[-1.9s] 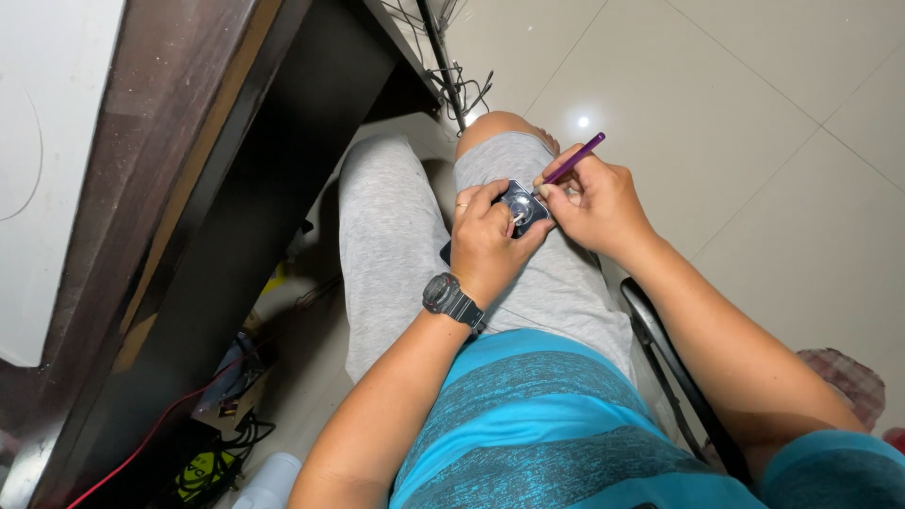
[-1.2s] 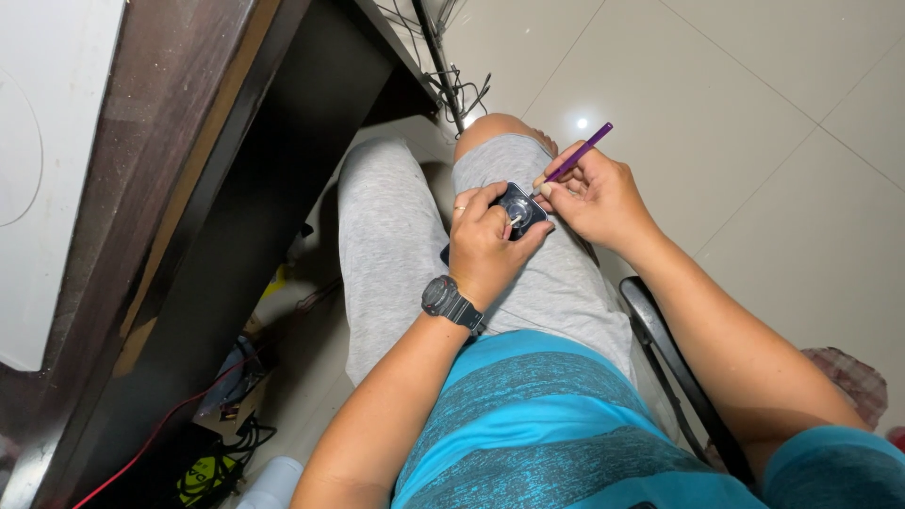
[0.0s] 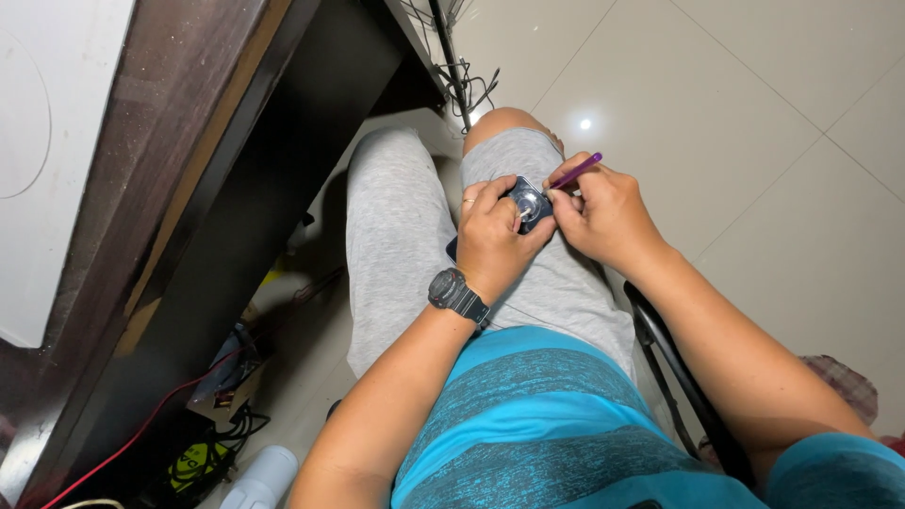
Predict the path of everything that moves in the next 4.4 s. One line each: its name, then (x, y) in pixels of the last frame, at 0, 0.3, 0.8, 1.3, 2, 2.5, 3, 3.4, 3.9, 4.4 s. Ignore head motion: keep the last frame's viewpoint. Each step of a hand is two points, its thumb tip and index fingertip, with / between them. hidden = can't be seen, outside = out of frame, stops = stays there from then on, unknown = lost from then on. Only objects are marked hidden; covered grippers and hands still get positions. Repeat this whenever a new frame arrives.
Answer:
purple-handled precision tool: (573, 174) (582, 165) (586, 163) (563, 194) (575, 176) (583, 172) (586, 170) (585, 156) stops
right hand: (556, 192)/(554, 183) (561, 186)/(558, 172) (559, 187)/(561, 174) (553, 201)/(552, 193) (558, 195)/(556, 187) (563, 192)/(561, 178) (561, 193)/(563, 177) (559, 176)/(562, 164) (556, 178)/(559, 167) (556, 180)/(556, 169)

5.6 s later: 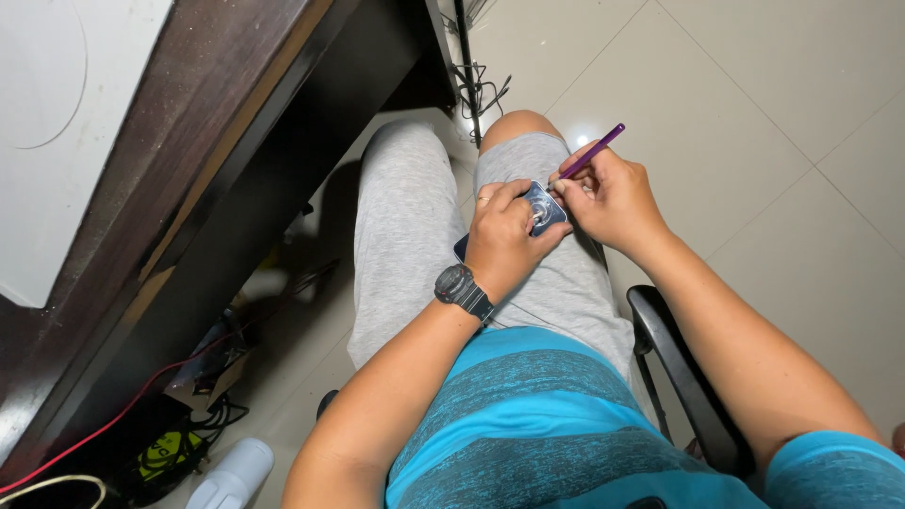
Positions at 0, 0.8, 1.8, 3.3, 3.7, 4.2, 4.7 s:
purple-handled precision tool: (587, 157) (544, 189) (588, 154) (582, 152) (602, 168) (626, 153) (640, 162)
left hand: (563, 222)/(522, 230) (554, 220)/(521, 232) (565, 224)/(519, 235) (565, 223)/(515, 234) (566, 223)/(518, 235) (566, 224)/(522, 227) (551, 237)/(520, 227)
right hand: (565, 183)/(566, 169) (554, 199)/(555, 196) (560, 182)/(562, 167) (558, 182)/(560, 165) (577, 195)/(580, 180) (585, 175)/(591, 161) (614, 194)/(603, 162)

